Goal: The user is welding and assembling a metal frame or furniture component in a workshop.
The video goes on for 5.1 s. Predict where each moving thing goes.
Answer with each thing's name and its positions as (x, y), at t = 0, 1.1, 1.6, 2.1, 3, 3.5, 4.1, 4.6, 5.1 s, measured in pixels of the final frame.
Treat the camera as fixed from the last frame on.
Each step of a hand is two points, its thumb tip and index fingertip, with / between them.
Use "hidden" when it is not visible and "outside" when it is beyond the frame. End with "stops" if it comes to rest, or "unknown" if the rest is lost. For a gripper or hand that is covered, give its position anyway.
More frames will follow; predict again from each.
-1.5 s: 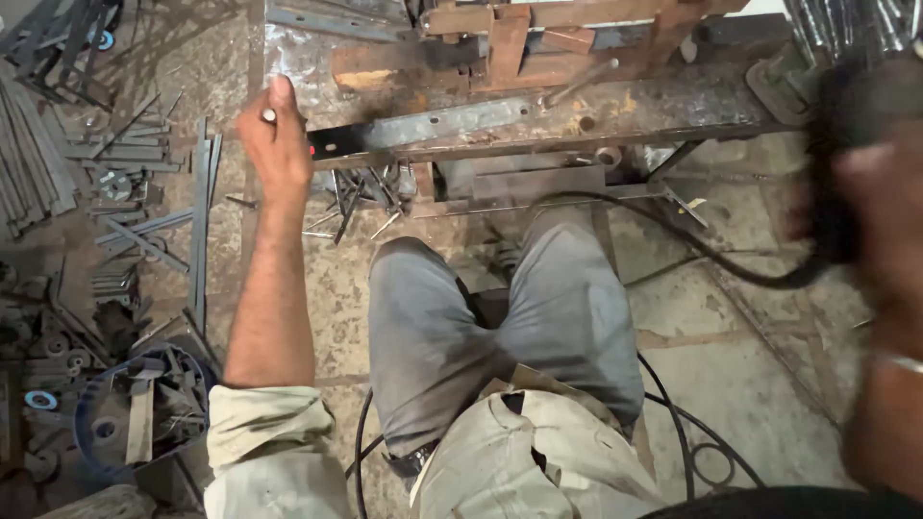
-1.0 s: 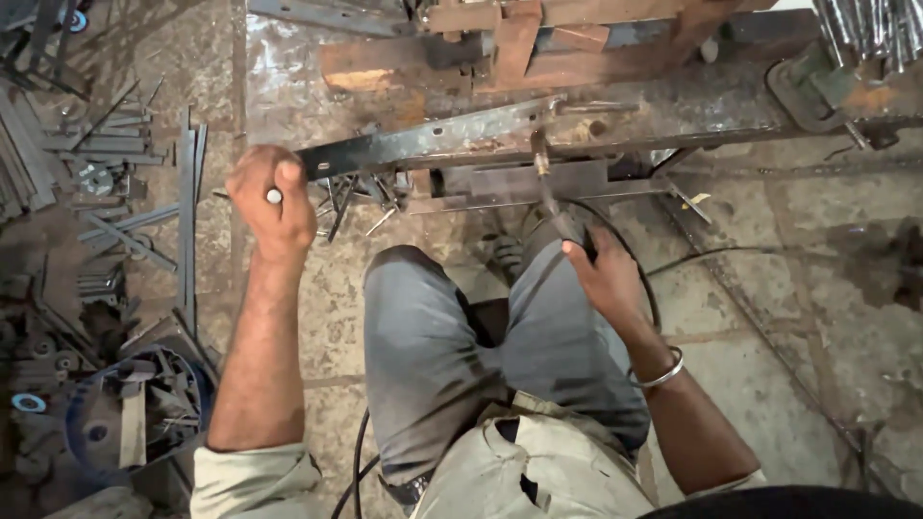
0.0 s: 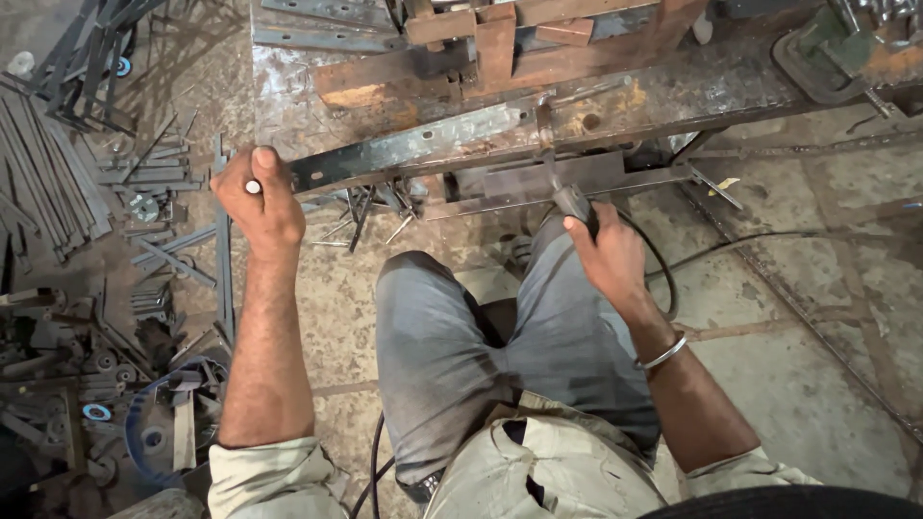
welding torch: (568, 199) (568, 200) (570, 201) (567, 200) (569, 200) (568, 200) (569, 200) (552, 228) (541, 235)
flat steel bar with end rods: (411, 144) (412, 146) (413, 146) (412, 145) (413, 146) (410, 146) (409, 147) (413, 157) (365, 205)
left hand: (265, 150)/(279, 179) (264, 157)/(282, 183) (265, 157)/(283, 182) (264, 159)/(283, 183) (263, 154)/(280, 184) (258, 156)/(280, 180) (253, 157)/(275, 190) (253, 167)/(277, 201) (151, 200)/(190, 238)
right hand: (569, 221)/(594, 207) (566, 219)/(592, 205) (567, 217)/(591, 204) (564, 220)/(589, 207) (566, 221)/(590, 206) (565, 220)/(591, 207) (566, 219)/(591, 206) (550, 249)/(572, 222) (556, 255)/(565, 224)

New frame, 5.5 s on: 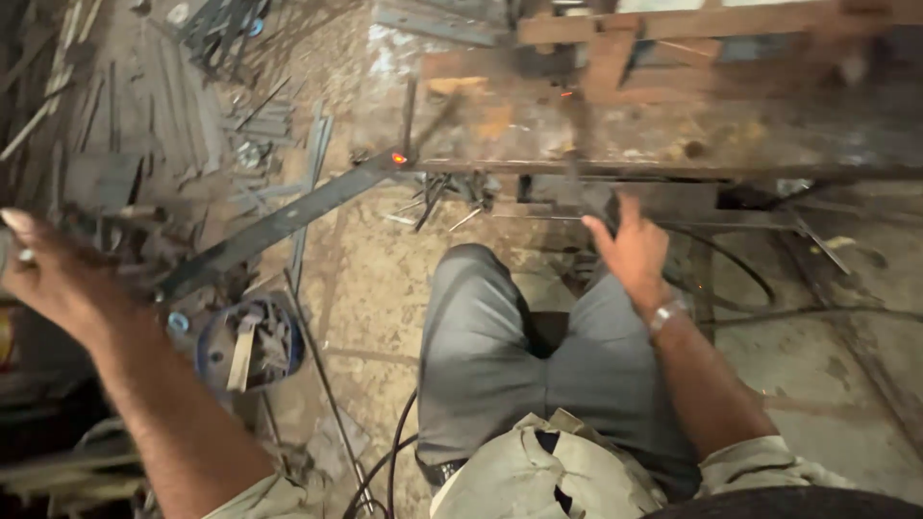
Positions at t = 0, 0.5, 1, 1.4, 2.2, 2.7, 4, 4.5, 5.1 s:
welding torch: (601, 202) (601, 184) (598, 182) (609, 184) (593, 183) (593, 192) (586, 194) (589, 195) (594, 196)
flat steel bar with end rods: (281, 223) (252, 309) (398, 303) hidden hidden hidden hidden hidden hidden
left hand: (24, 225)/(80, 250) (88, 296)/(120, 323) (363, 235)/(373, 250) (295, 176)/(285, 177) outside outside (430, 5)/(421, 8) (442, 18)/(421, 22) (445, 22)/(423, 19)
right hand: (584, 219)/(621, 188) (593, 207)/(626, 182) (586, 199)/(622, 169) (595, 202)/(630, 170) (585, 206)/(620, 174) (586, 214)/(622, 176) (580, 212)/(613, 176) (583, 216)/(615, 181) (587, 216)/(618, 181)

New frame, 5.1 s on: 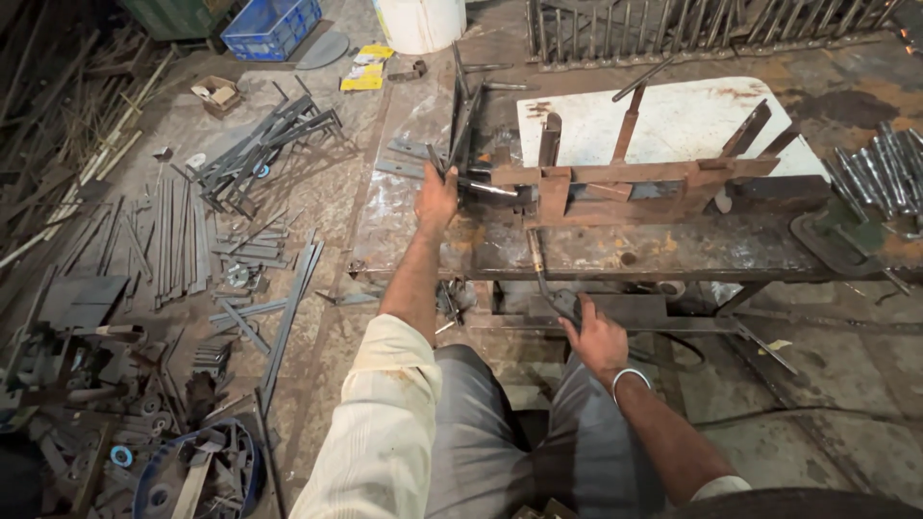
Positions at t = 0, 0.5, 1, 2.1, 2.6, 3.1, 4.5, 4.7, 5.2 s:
welding torch: (564, 303) (565, 305) (561, 302) (568, 307) (569, 307) (568, 314) (550, 350) (551, 346) (543, 331)
flat steel bar with end rods: (466, 125) (466, 125) (466, 125) (457, 121) (434, 138) (364, 176) (525, 261) (530, 254) (530, 254)
left hand: (454, 169)/(436, 166) (452, 173)/(434, 169) (453, 174)/(437, 173) (463, 171)/(457, 176) (375, 31)/(383, 64) (147, 130)/(175, 166) (400, 222)/(394, 225) (379, 209)/(371, 209) (368, 232)/(388, 233)
right hand: (560, 319)/(582, 292) (564, 321)/(585, 293) (559, 319)/(581, 291) (566, 324)/(590, 297) (567, 324)/(590, 301) (567, 332)/(589, 307) (559, 371)/(568, 332) (559, 369)/(570, 330) (557, 357)/(569, 325)

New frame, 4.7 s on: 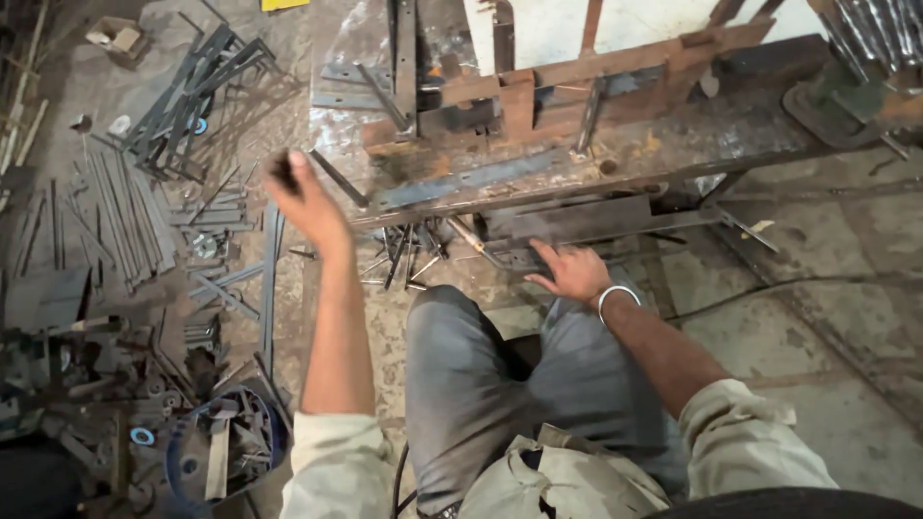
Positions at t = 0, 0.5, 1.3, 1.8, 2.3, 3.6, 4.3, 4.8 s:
welding torch: (519, 258) (510, 245) (512, 251) (552, 240) (565, 245) (584, 229) (584, 224) (589, 222)
flat steel bar with end rods: (469, 179) (469, 179) (469, 179) (469, 179) (464, 172) (490, 97) (499, 93) (508, 104)
left hand: (296, 153)/(290, 154) (236, 202)/(271, 193) (292, 323)/(357, 298) (303, 143)/(283, 146) (314, 155)/(329, 183) (396, 4)/(387, 10) (412, 6)/(395, 15) (413, 30)/(394, 77)
right hand: (530, 280)/(535, 239) (527, 268)/(535, 233) (521, 272)/(530, 233) (550, 263)/(569, 226) (560, 264)/(581, 232) (579, 243)/(603, 232) (579, 238)/(605, 231) (581, 234)/(609, 236)

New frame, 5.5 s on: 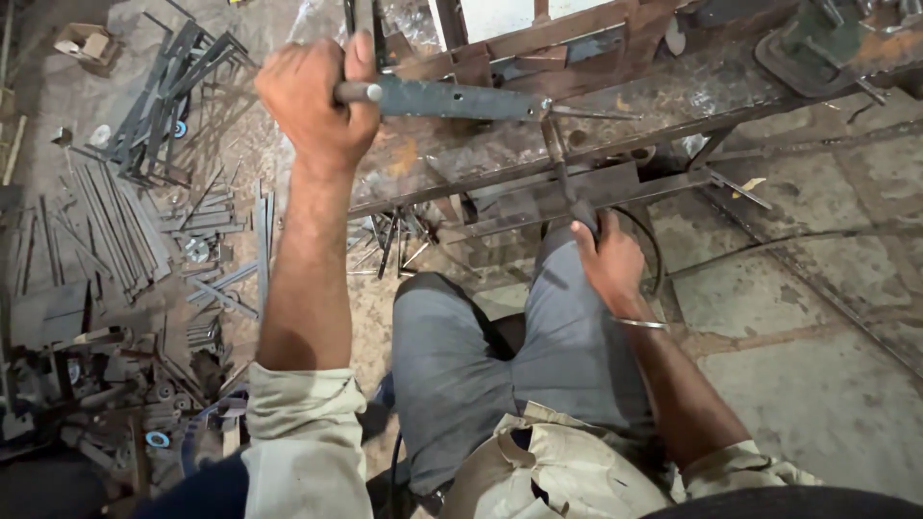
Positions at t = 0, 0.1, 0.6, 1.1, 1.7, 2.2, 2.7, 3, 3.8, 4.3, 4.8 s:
left hand: (359, 36)/(337, 88) (370, 54)/(343, 101) (372, 70)/(346, 113) stops

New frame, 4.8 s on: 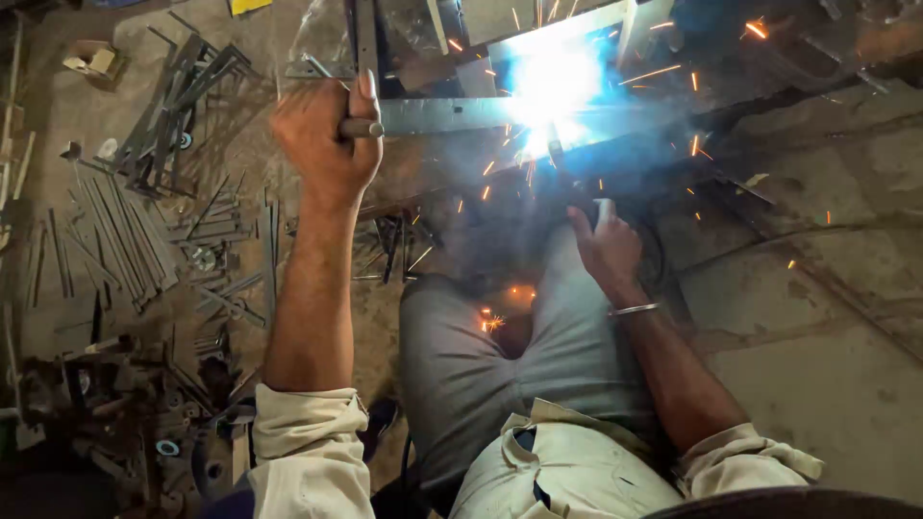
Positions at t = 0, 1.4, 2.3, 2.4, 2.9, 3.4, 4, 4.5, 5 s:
welding torch: (580, 199) (581, 199) (581, 200) (581, 200) (570, 215) (568, 219) (571, 208) stops
flat steel bar with end rods: (448, 114) (449, 113) (448, 113) (448, 113) (428, 114) (439, 153) (470, 149) (463, 144) (459, 147)
left hand: (368, 78)/(343, 124) (363, 75)/(345, 124) (357, 76)/(340, 119) (358, 75)/(339, 120) (325, 86)/(315, 133) (293, 140)/(313, 172) (342, 146)/(357, 156) (319, 133)/(323, 135) (307, 130)/(315, 134)
right hand: (571, 209)/(599, 206) (573, 211)/(597, 208) (572, 212)/(600, 208) (573, 212)/(601, 207) (567, 225)/(589, 208) (565, 233)/(589, 209) (569, 226)/(601, 210) stops

